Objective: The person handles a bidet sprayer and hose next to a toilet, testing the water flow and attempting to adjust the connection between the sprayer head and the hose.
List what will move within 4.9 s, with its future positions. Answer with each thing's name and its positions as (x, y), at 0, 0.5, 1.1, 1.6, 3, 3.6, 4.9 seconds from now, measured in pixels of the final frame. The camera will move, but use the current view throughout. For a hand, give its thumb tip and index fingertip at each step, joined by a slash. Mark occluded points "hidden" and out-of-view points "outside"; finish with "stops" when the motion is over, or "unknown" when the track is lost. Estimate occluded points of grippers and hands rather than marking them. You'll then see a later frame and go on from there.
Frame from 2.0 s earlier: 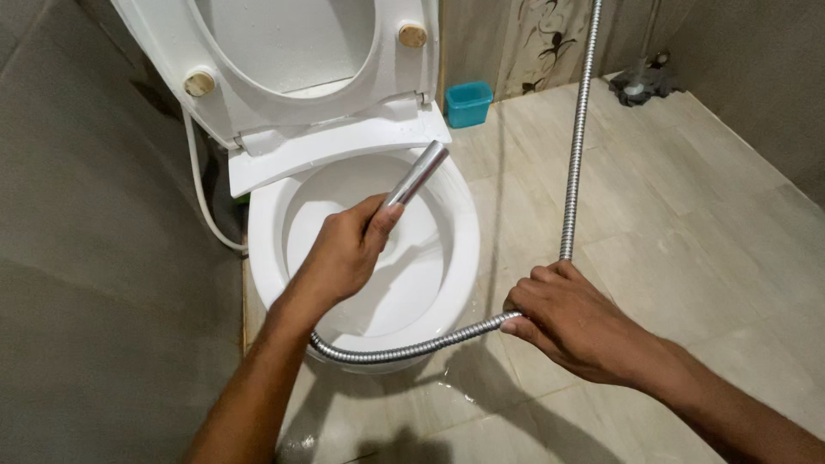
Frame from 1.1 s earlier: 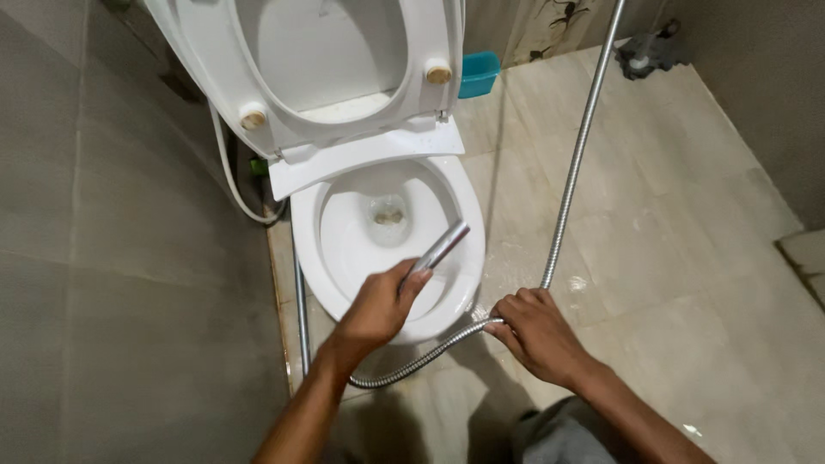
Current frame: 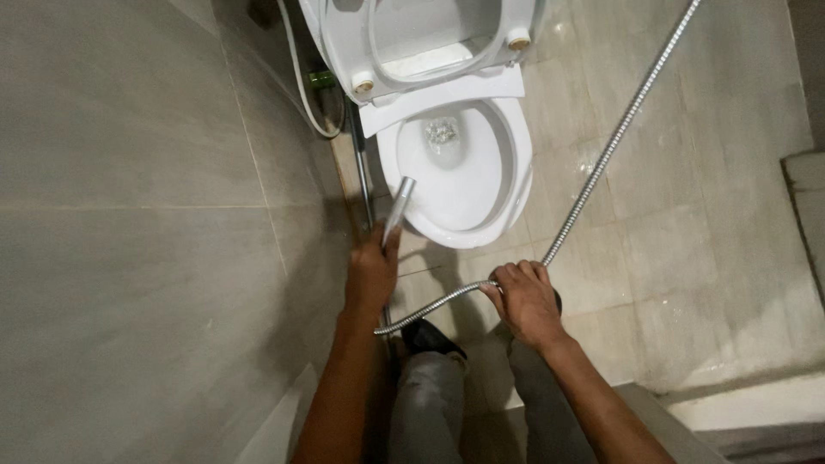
chrome bidet sprayer: (398, 211) (395, 243) (539, 274) (649, 201) outside outside outside
flexible metal hose: (550, 255) (566, 272) (679, 287) (815, 255) outside outside outside
left hand: (397, 230)/(385, 221) (397, 262)/(393, 254) (535, 299)/(525, 273) (640, 229)/(630, 199) outside outside outside
right hand: (482, 286)/(496, 281) (497, 305)/(510, 300) (605, 324)/(613, 314) (728, 302)/(736, 302) (810, 107)/(810, 110) outside outside

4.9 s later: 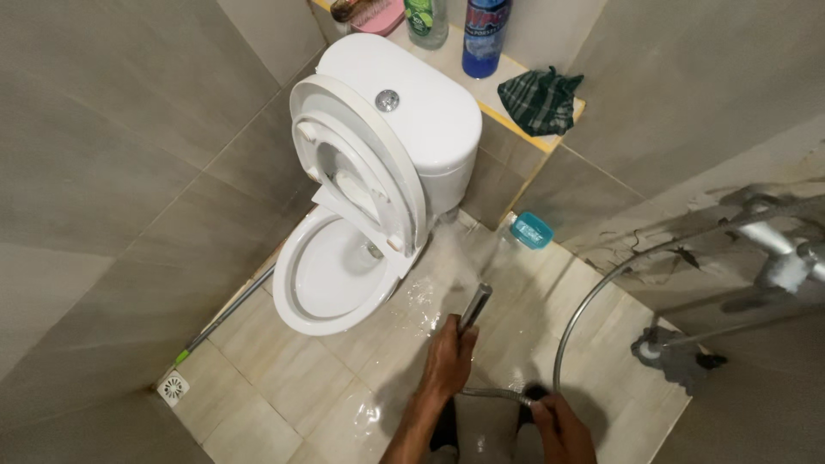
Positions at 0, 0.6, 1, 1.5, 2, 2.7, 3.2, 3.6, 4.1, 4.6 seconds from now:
chrome bidet sprayer: (473, 311) (547, 285) (546, 270) (547, 268) (529, 275) (566, 208) (518, 235) (472, 251) (482, 260) (494, 256)
flexible metal hose: (561, 348) (610, 281) (588, 251) (545, 367) (501, 388) (485, 364) (471, 348) (467, 337) (445, 313) (463, 328)
left hand: (473, 330)/(468, 334) (554, 294)/(547, 287) (562, 283)/(545, 270) (538, 376)/(524, 361) (482, 388)/(492, 378) (453, 356)/(444, 379) (440, 340)/(443, 359) (424, 312)/(427, 326) (414, 305)/(416, 313) (428, 317)/(431, 322)
right hand: (540, 404)/(538, 412) (532, 311)/(534, 288) (537, 322)/(535, 301) (536, 307)/(529, 297) (507, 303)/(503, 300) (563, 229)/(549, 244) (518, 256)/(513, 270) (471, 268)/(474, 266) (477, 279)/(472, 276) (485, 274)/(482, 272)

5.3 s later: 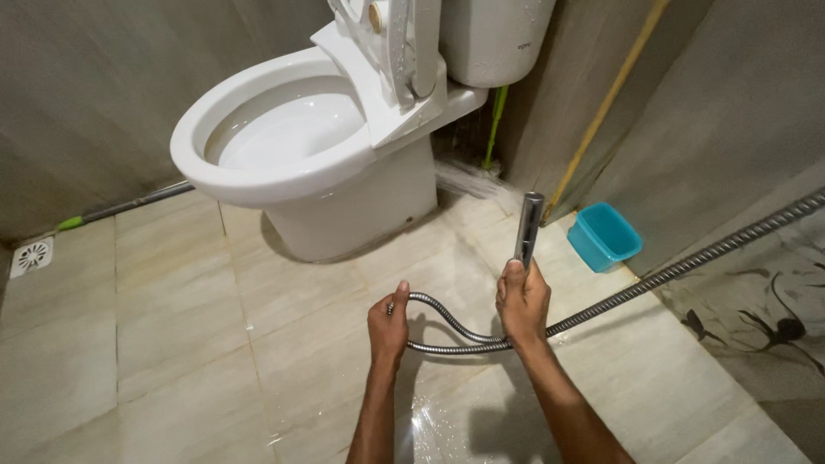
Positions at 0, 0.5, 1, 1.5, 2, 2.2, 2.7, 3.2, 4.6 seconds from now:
chrome bidet sprayer: (526, 236) (523, 231) (530, 227) (583, 196) (556, 209) (602, 192) (614, 162) (628, 177) (435, 227)
flexible metal hose: (464, 349) (458, 348) (471, 345) (470, 335) (474, 339) (481, 336) (488, 331) (494, 335) (421, 336)
left hand: (403, 284)/(411, 309) (389, 289)/(396, 304) (408, 288)/(411, 302) (391, 280)/(403, 294) (394, 279)/(404, 308) (400, 274)/(404, 305) (407, 273)/(412, 303) (416, 274)/(416, 305) (323, 299)/(345, 316)
right hand: (515, 260)/(506, 281) (518, 256)/(498, 271) (525, 251)/(507, 271) (568, 234)/(536, 244) (537, 245)/(519, 258) (579, 224)/(555, 240) (586, 207)/(561, 216) (605, 211)/(577, 227) (432, 260)/(424, 276)

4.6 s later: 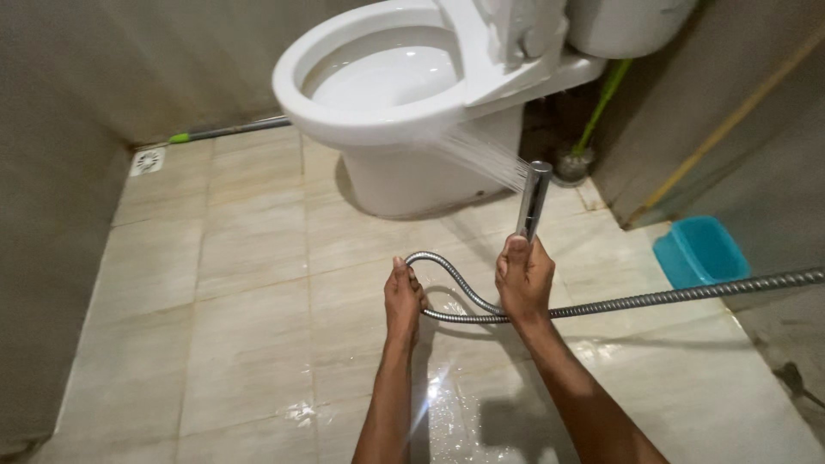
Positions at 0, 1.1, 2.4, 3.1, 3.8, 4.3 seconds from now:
chrome bidet sprayer: (530, 209) (555, 214) (692, 184) (666, 201) (417, 254) (534, 224)
flexible metal hose: (483, 318) (496, 329) (531, 320) (535, 336) (463, 337) (510, 346)
left hand: (398, 259)/(413, 280) (415, 263)/(427, 285) (440, 247)/(450, 274) (449, 264)/(462, 287) (373, 290)/(393, 299) (426, 284)/(441, 299)
right hand: (520, 240)/(505, 256) (541, 243)/(531, 261) (674, 216)/(628, 227) (646, 231)/(612, 247) (416, 273)/(437, 273) (523, 244)/(525, 259)

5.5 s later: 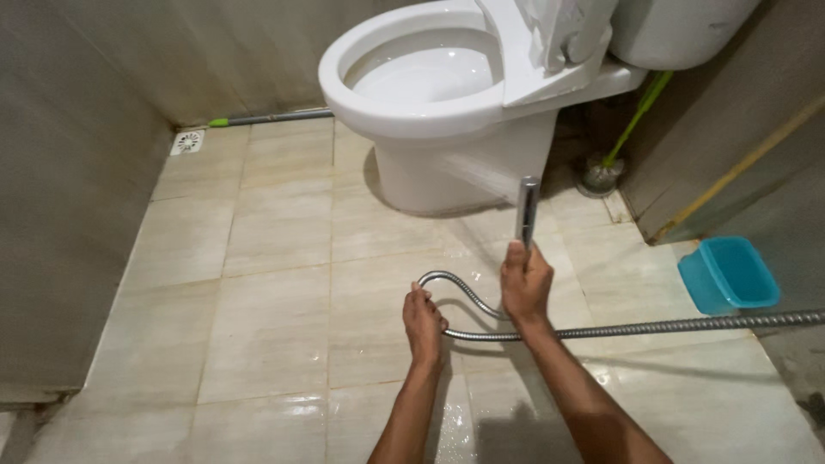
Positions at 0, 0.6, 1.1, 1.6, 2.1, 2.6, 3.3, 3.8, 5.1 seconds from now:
chrome bidet sprayer: (526, 220) (549, 206) (687, 96) (716, 208) (756, 298) (645, 264) (409, 269) (357, 280) (275, 296)
flexible metal hose: (500, 338) (514, 333) (571, 331) (561, 361) (615, 417) (569, 382) (585, 354) (560, 297) (336, 266)
left hand: (414, 285)/(430, 297) (425, 274)/(442, 287) (473, 236)/(487, 257) (493, 273)/(502, 297) (558, 336)/(563, 358) (518, 327)/(519, 334) (422, 260)/(421, 255) (322, 274)/(335, 271) (262, 291)/(264, 289)
right hand: (515, 243)/(509, 266) (532, 228)/(527, 250) (652, 135)/(634, 172) (684, 225)/(663, 252) (730, 305)/(706, 324) (632, 280)/(618, 307) (428, 289)/(443, 281) (409, 295)/(434, 290) (328, 279)/(350, 267)

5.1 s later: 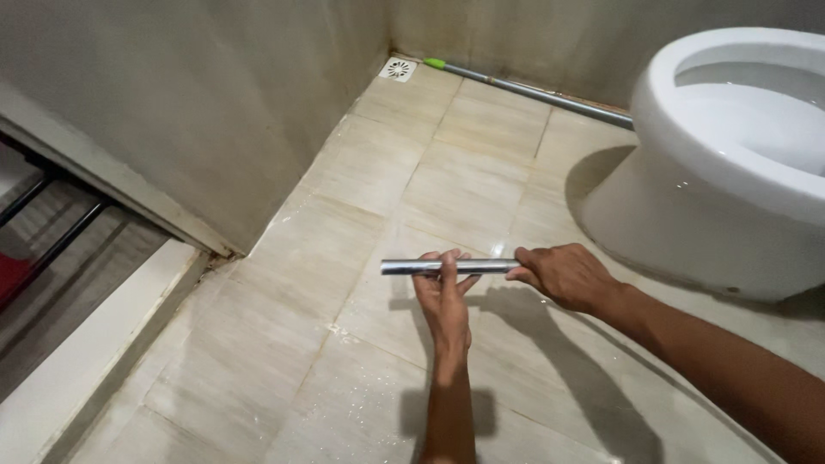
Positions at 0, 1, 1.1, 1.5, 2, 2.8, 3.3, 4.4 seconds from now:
chrome bidet sprayer: (447, 267) (545, 257) (531, 262) (460, 270) (425, 281) (599, 228) (778, 197) outside
flexible metal hose: (518, 266) (597, 281) (584, 284) (517, 278) (480, 277) outside outside hidden
left hand: (445, 259)/(440, 255) (559, 254)/(548, 246) (545, 259)/(534, 251) (472, 267)/(462, 260) (434, 276)/(423, 270) (635, 216)/(618, 214) outside/(815, 177) outside
right hand: (510, 277)/(527, 272) (586, 288)/(597, 293) (573, 291)/(588, 299) (504, 287)/(521, 291) (471, 288)/(480, 279) (640, 291)/(646, 281) outside outside

